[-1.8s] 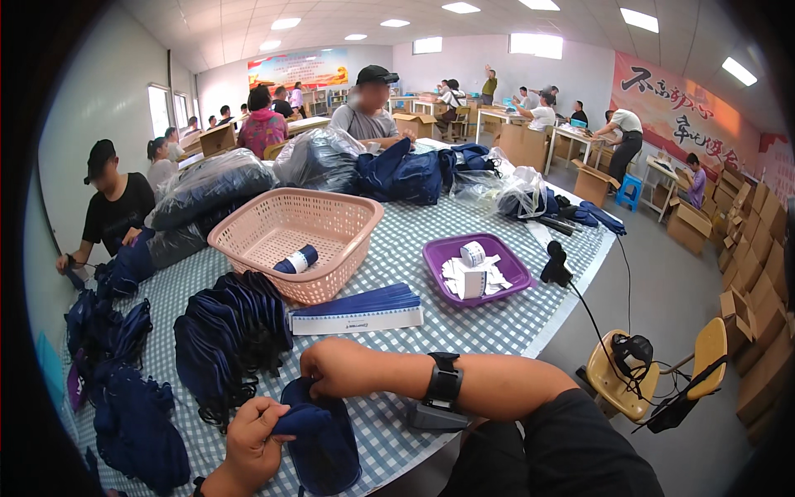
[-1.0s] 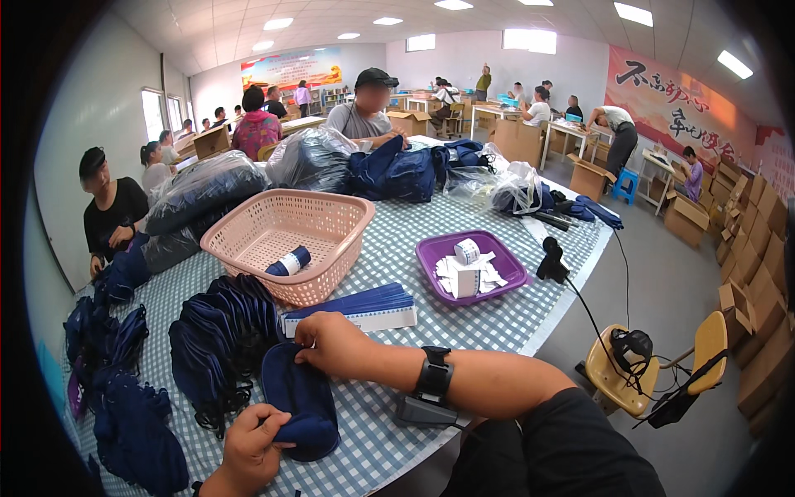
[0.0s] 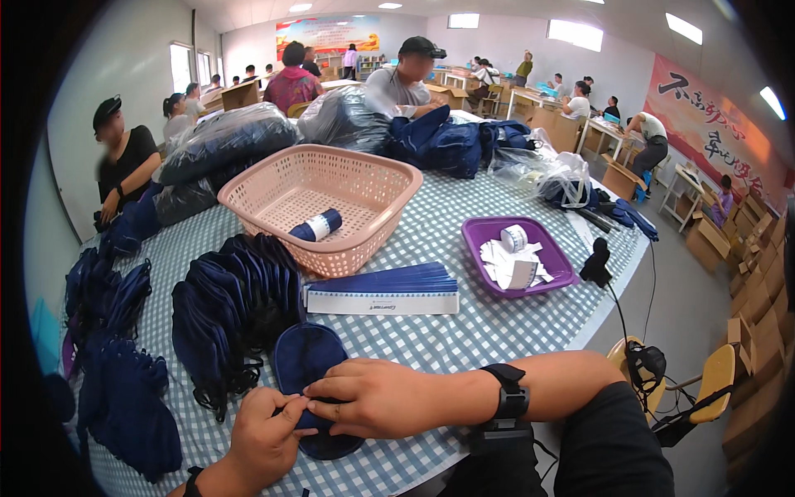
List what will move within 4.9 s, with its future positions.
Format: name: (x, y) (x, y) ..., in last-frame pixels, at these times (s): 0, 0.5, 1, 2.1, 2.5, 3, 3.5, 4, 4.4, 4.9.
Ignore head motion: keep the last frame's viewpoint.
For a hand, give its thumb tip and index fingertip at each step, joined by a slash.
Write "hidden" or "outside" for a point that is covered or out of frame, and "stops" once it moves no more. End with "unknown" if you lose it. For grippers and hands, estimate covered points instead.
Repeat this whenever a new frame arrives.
navy eye mask: (316, 379) (313, 382) (312, 387) (320, 383) (333, 405) (337, 411) (330, 419) (331, 418) (333, 420) (334, 425)
small navy fabric roll: (316, 416) (318, 422) (326, 419) (337, 427) (353, 451) (373, 458) (369, 458) (364, 458) hidden hidden
left hand: (304, 430)/(305, 405) (311, 438)/(308, 407) (317, 432)/(317, 418) (335, 459)/(336, 439) (352, 477)/(349, 462) (353, 486)/(352, 472) (352, 484)/(358, 471) (358, 488)/(356, 460) (354, 482)/(347, 450) (350, 484)/(343, 455)
right hand: (341, 436)/(309, 404) (344, 430)/(315, 409) (361, 424)/(334, 415) (373, 444)/(356, 435) (397, 476)/(374, 466) (393, 436)/(391, 423) (365, 475)/(364, 443) (369, 471)/(369, 445) (369, 451)/(370, 438) (367, 482)/(372, 455)

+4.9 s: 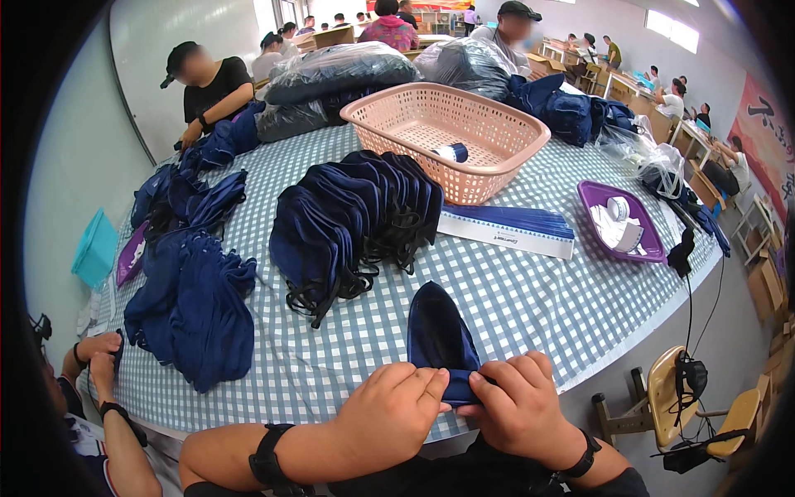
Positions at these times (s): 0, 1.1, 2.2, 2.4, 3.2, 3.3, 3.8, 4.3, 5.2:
navy eye mask: (443, 343) (447, 351) (446, 346) (446, 348) (447, 363) (447, 363) (450, 364) stops
left hand: (440, 409)/(444, 376) (442, 402)/(444, 384) (437, 400)/(444, 376) (444, 409)/(441, 377) (440, 392)/(420, 393) (440, 394)/(421, 394) (439, 389)/(416, 392) (445, 397)/(438, 371) (434, 381)/(433, 375)
right hand: (460, 408)/(475, 378) (468, 398)/(483, 387) (468, 360)/(483, 366) (458, 375)/(475, 366) (471, 366)/(481, 372) (466, 372)/(471, 372) (467, 371)/(476, 369) (471, 360)/(484, 370) (464, 374)/(483, 375)

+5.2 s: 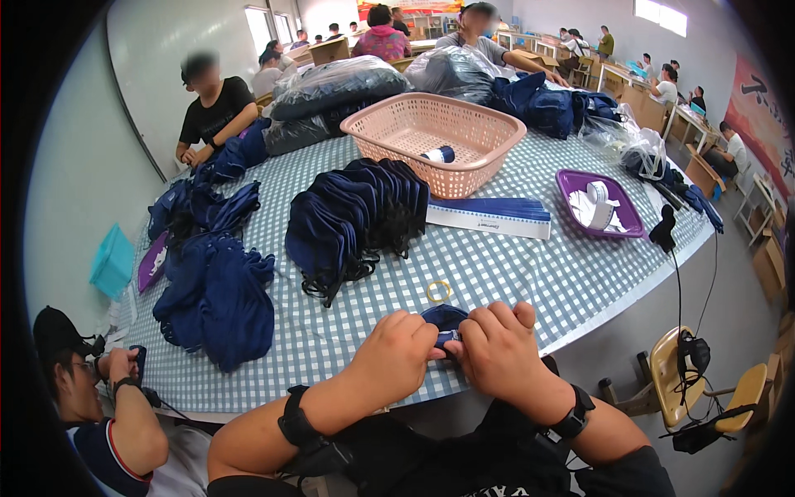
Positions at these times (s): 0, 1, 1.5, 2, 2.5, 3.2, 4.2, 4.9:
navy eye mask: (447, 332) (437, 349) (441, 377) (441, 382) (480, 396) (460, 276) (442, 282) (458, 281)
left hand: (430, 349)/(428, 343) (434, 325)/(411, 341) (437, 361)/(412, 379) (416, 369)/(390, 381) (386, 398)/(379, 376) (387, 318)/(381, 316) (451, 294)/(486, 290) (438, 291)/(466, 273)
right hand: (454, 340)/(471, 341) (423, 378)/(450, 331) (451, 366)/(462, 368) (459, 372)/(469, 372) (493, 384)/(494, 375) (464, 304)/(462, 270) (451, 325)/(460, 305) (472, 280)/(450, 242)

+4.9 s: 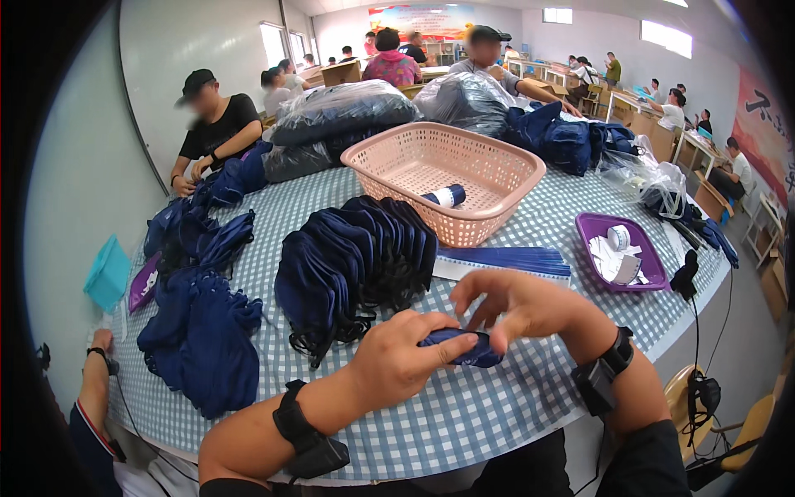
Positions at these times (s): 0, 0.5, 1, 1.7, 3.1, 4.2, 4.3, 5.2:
navy eye mask: (462, 348) (461, 350) (460, 347) (460, 348) (458, 344) (505, 312) (505, 311) (493, 317)
white and blue paper band: (462, 270) (462, 270) (473, 273) (479, 286) (531, 239) (605, 195) (616, 193) (628, 219)
left hand: (439, 356)/(472, 341) (430, 356)/(466, 337) (424, 352)/(462, 333) (426, 355)/(461, 336) (438, 356)/(460, 329) (490, 320)/(510, 295) (490, 320)/(509, 294) (475, 326)/(497, 301)
right hand: (478, 352)/(455, 300) (483, 291)/(483, 274) (491, 276)/(489, 273) (496, 275)/(495, 274) (539, 246)/(539, 238) (591, 197)/(588, 198) (600, 191)/(597, 192) (576, 224)/(559, 205)

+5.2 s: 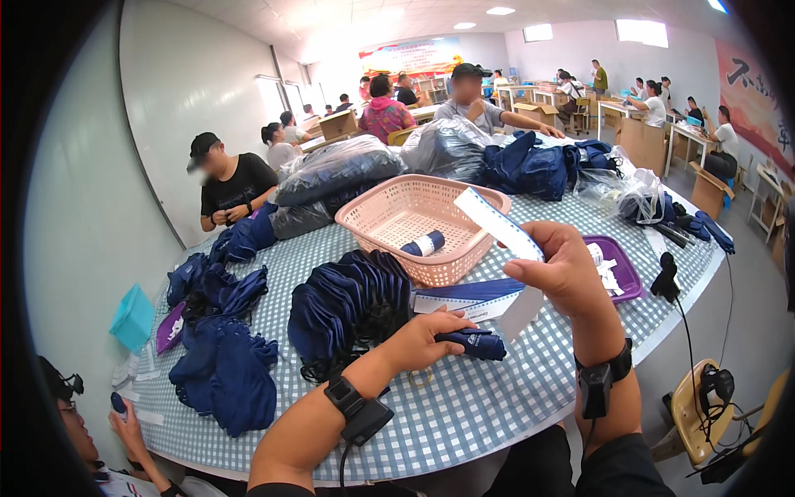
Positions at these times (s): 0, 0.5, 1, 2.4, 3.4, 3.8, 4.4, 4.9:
navy eye mask: (473, 343) (445, 384) (431, 386) (443, 383) (424, 387) (424, 383) (436, 390) (430, 377)
white and blue paper band: (524, 255) (518, 278) (484, 315) (443, 410) (435, 407) (434, 405) (433, 411) (426, 402)
left hand: (458, 353)/(476, 329) (430, 395)/(445, 364) (411, 398)/(431, 367) (425, 403)/(435, 365) (432, 399)/(433, 368) (428, 398)/(430, 369) (425, 399)/(438, 373) (408, 385)/(426, 362)
right hand: (505, 261)/(498, 245) (507, 282)/(469, 272) (473, 311)/(443, 300) (482, 383)/(441, 361) (430, 383)/(426, 371) (426, 375)/(432, 369) (445, 383)/(429, 376) (449, 356)/(440, 357)

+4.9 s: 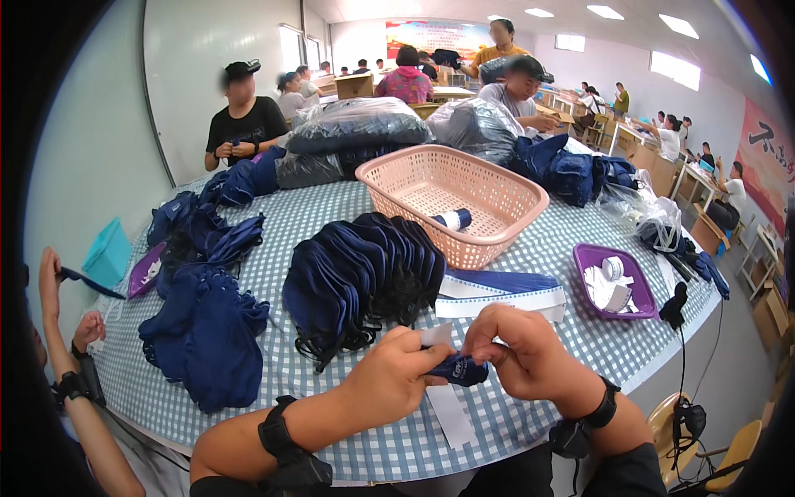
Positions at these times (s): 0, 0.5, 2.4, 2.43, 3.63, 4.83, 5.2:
navy eye mask: (457, 369) (454, 366) (446, 354) (444, 355) (443, 348) (440, 355) (441, 370)
white and blue paper band: (443, 395) (440, 394) (428, 396) (428, 396) (435, 389) (419, 323) (409, 335)
left hand: (424, 374)/(451, 351) (439, 377)/(452, 349) (428, 364)/(438, 341) (428, 365)/(437, 340) (421, 365)/(426, 345) (413, 365)/(435, 337) (421, 383)/(436, 351)
right hand: (486, 349)/(482, 349) (474, 340)/(470, 327) (447, 349)/(441, 350) (447, 348)/(440, 349) (458, 340)/(453, 338) (480, 331)/(492, 332) (464, 320)/(482, 318)

